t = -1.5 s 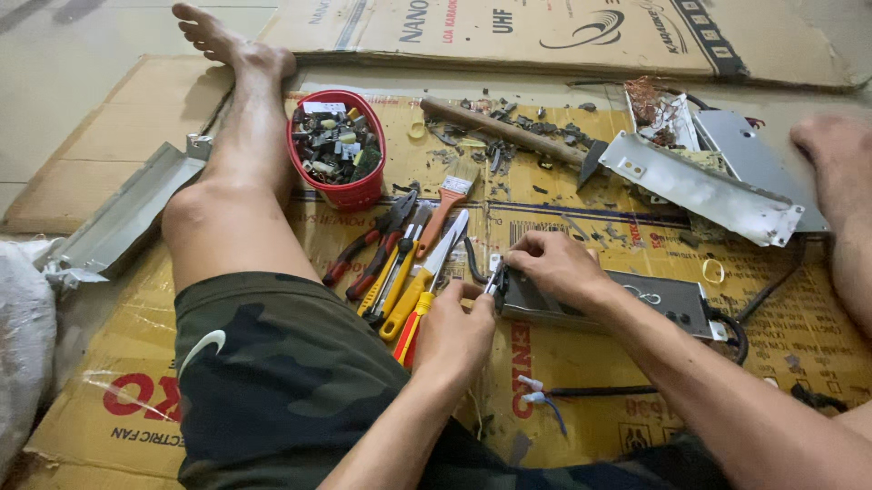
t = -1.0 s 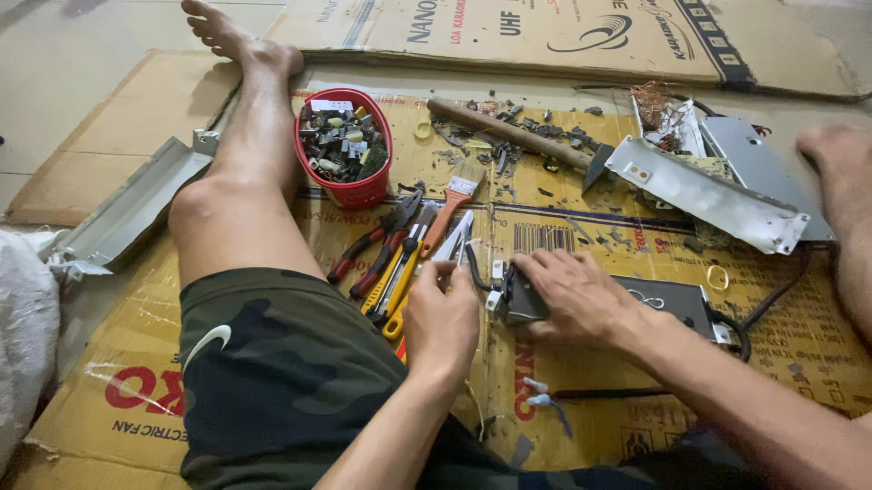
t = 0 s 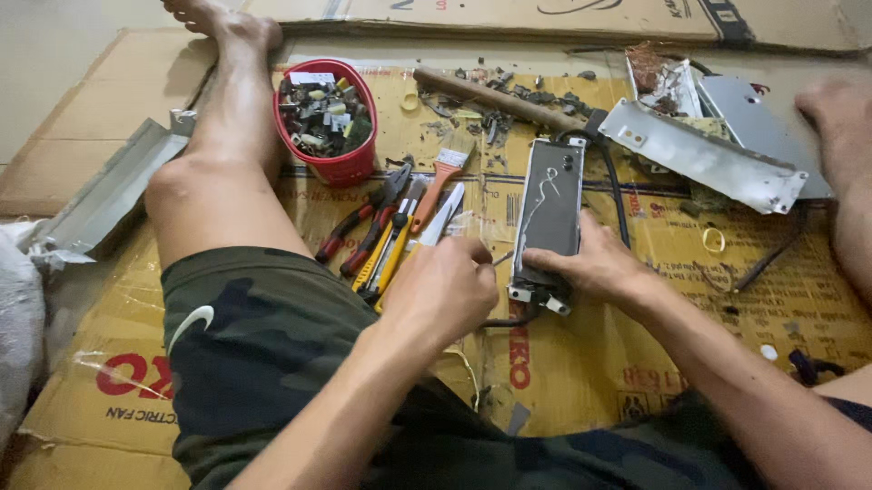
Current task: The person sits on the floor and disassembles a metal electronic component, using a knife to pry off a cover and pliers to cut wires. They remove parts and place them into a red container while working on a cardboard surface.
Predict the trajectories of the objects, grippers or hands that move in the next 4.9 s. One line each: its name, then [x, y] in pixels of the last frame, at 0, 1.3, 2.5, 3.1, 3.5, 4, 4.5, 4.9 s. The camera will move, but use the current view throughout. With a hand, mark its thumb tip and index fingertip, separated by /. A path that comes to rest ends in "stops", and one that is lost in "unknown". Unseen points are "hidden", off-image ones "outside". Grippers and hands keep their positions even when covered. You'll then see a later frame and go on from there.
dark rectangular power supply unit with metal casing and cables: [549, 222] [544, 215] [532, 261] [539, 232] [529, 260] [534, 255] [529, 257] [532, 248]
flat screwdriver with thin metal shaft: [499, 260] [500, 269] [502, 278] [490, 287] [484, 292] hidden hidden hidden
left hand: [486, 269]/[491, 270] [502, 269]/[482, 271] [483, 289]/[474, 296] [516, 247]/[507, 249] [468, 297]/[474, 300] [466, 309]/[472, 323] [485, 269]/[468, 284] [478, 285]/[477, 301]
right hand: [513, 249]/[563, 228] [538, 231]/[570, 233] [539, 243]/[566, 248] [535, 250]/[563, 254] [538, 242]/[562, 251] [538, 243]/[565, 249] [536, 239]/[560, 249] [538, 232]/[564, 245]

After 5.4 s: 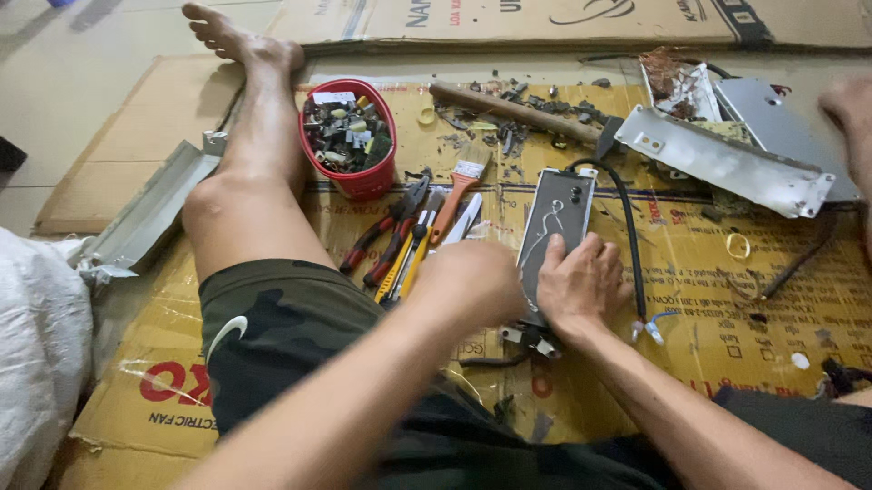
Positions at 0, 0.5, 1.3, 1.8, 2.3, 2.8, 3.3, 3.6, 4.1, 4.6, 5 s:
dark rectangular power supply unit with metal casing and cables: [550, 255] [551, 240] [544, 236] [555, 275] [551, 259] [559, 262] [558, 259] [560, 258] [554, 256] [552, 255] [550, 267]
flat screwdriver with thin metal shaft: hidden [497, 294] [496, 288] [507, 329] [503, 321] hidden hidden hidden hidden [493, 290] hidden
left hand: [514, 283]/[498, 293] [489, 296]/[487, 298] [491, 283]/[492, 281] [504, 321]/[509, 319] [487, 312]/[494, 309] [496, 291]/[497, 306] [508, 266]/[507, 280] [516, 265]/[509, 284] [509, 283]/[504, 300] [479, 287]/[483, 283] [500, 265]/[500, 277]
right hand: [559, 238]/[586, 245] [559, 223]/[583, 235] [552, 214]/[579, 219] [560, 250]/[593, 259] [551, 231]/[582, 234] [570, 242]/[595, 249] [568, 243]/[596, 248] [569, 242]/[596, 248] [569, 240]/[593, 243] [567, 239]/[593, 240] [564, 247]/[589, 250]

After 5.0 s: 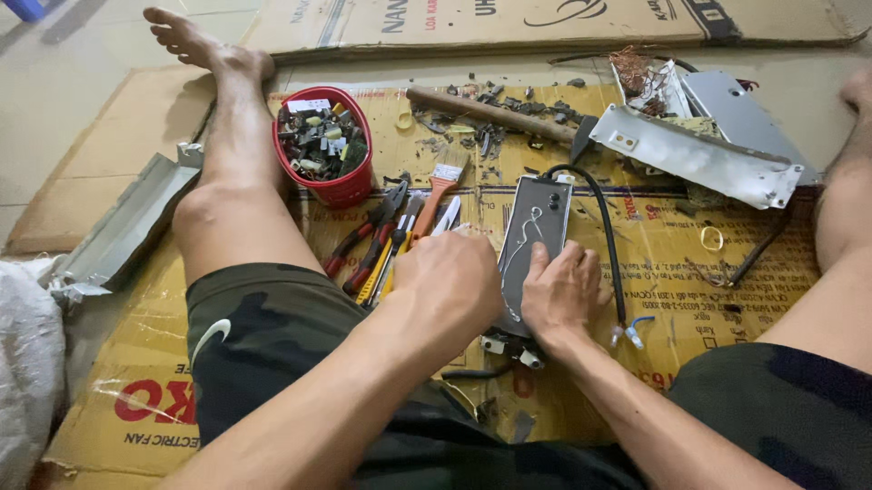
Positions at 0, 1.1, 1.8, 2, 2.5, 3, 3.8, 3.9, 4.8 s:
dark rectangular power supply unit with metal casing and cables: [529, 267] [522, 259] [524, 298] [528, 298] [536, 221] [523, 299] [513, 254] [526, 231] [522, 298]
left hand: [474, 267]/[475, 280] [482, 290]/[470, 286] [491, 253]/[483, 267] [501, 249]/[495, 259] [597, 280]/[523, 310] [470, 278]/[469, 288] [544, 289]/[563, 272] [586, 300]/[564, 273] [477, 308]/[471, 317]
right hand: [540, 247]/[566, 248] [512, 236]/[559, 234] [527, 264]/[565, 257] [529, 268]/[566, 255] [525, 284]/[558, 265] [526, 264]/[562, 256] [831, 108]/[835, 129] [727, 160]/[726, 181] [519, 259]/[559, 255]

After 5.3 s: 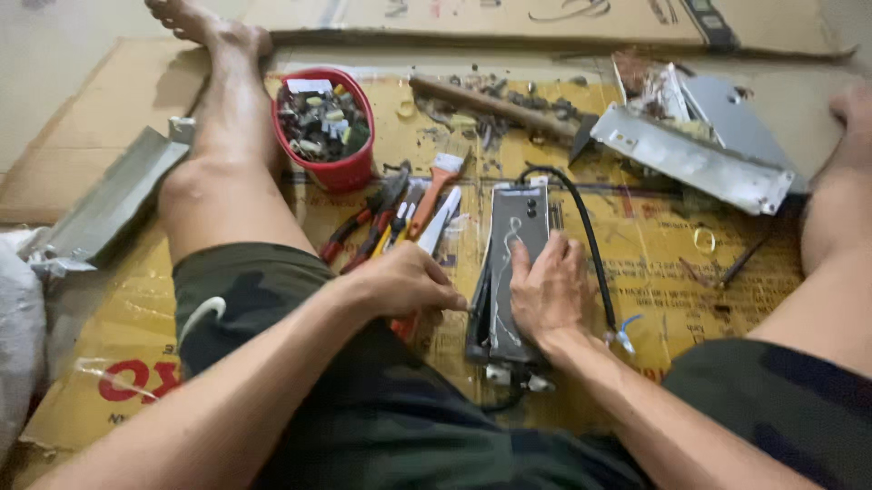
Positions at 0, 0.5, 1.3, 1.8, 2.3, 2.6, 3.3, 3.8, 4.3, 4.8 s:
dark rectangular power supply unit with metal casing and cables: [515, 282] [520, 290] [518, 291] [517, 281] [525, 285] [523, 287] [516, 209] [512, 281] [523, 286] [522, 286]
flat screwdriver with thin metal shaft: [470, 310] [474, 304] [481, 294] hidden hidden hidden hidden [476, 264] hidden hidden
left hand: [461, 300]/[458, 303] [478, 278]/[470, 283] [478, 291]/[480, 285] [474, 302]/[473, 304] [462, 273]/[450, 275] [460, 258]/[449, 257] [510, 253]/[499, 260] [475, 267]/[468, 265] [486, 250]/[481, 256] [498, 199]/[483, 203]
right hand: [521, 242]/[553, 238] [527, 252]/[560, 251] [522, 247]/[550, 240] [501, 257]/[548, 236] [490, 289]/[536, 226] [492, 297]/[535, 226] [514, 298]/[525, 250] [494, 285]/[527, 232] [510, 301]/[535, 237] [504, 299]/[536, 234]

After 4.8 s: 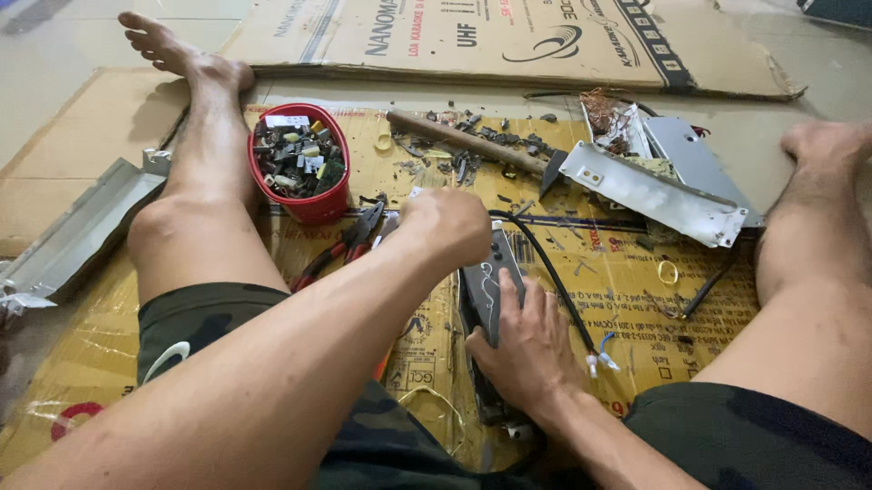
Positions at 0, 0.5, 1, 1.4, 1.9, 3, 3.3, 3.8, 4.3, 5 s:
dark rectangular power supply unit with metal casing and cables: [493, 321] [492, 322] [493, 321] [495, 324] [489, 318] [488, 291] [488, 291] [498, 294] [547, 303] [550, 315]
left hand: [467, 238]/[454, 241] [457, 235]/[447, 250] [440, 263]/[441, 264] [458, 291]/[448, 287] [449, 308]/[453, 305] [457, 321]/[433, 337] [450, 321]/[421, 342] [487, 344]/[462, 351] [434, 289]/[418, 292] [429, 275]/[419, 277]
right hand: [475, 334]/[506, 270] [471, 328]/[506, 267] [474, 325]/[506, 268] [475, 328]/[505, 269] [480, 322]/[503, 264] [472, 294]/[502, 240] [468, 289]/[500, 237] [479, 302]/[495, 244] [468, 286]/[493, 239] [470, 307]/[493, 258]

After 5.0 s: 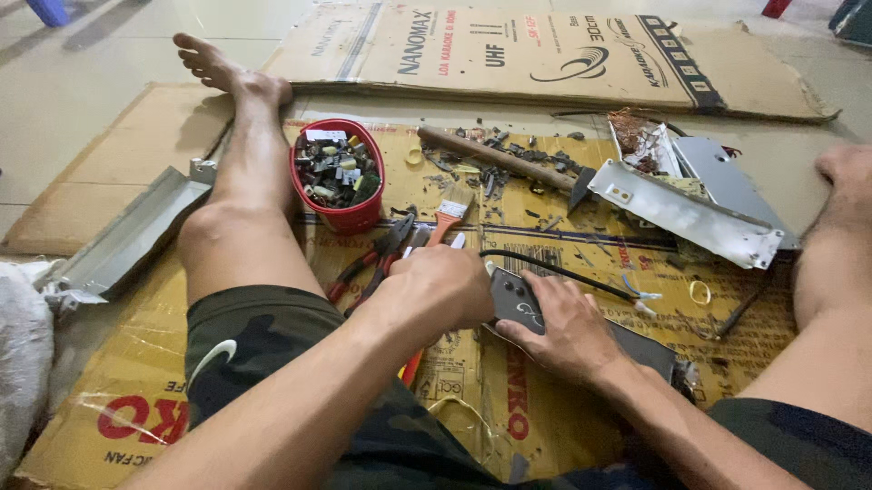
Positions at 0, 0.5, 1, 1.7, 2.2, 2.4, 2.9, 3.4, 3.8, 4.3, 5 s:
flat screwdriver with thin metal shaft: hidden hidden hidden [487, 344] [486, 332] [486, 326] [485, 312] [500, 326] [498, 331] [485, 319] hidden
left hand: [467, 284]/[455, 286] [477, 302]/[475, 306] [481, 328]/[459, 336] [487, 344]/[468, 362] [480, 325]/[465, 344] [483, 328]/[462, 342] [466, 316]/[456, 328] [483, 333]/[483, 347] [487, 341]/[486, 355] [468, 323]/[474, 336] [484, 279]/[484, 287]
right hand: [502, 318]/[525, 271] [511, 322]/[529, 272] [497, 319]/[530, 278] [494, 314]/[525, 276] [494, 309]/[517, 263] [495, 303]/[512, 262] [532, 317]/[537, 311] [534, 304]/[541, 306] [541, 277]/[544, 282] [515, 263]/[559, 229] [496, 343]/[524, 289]

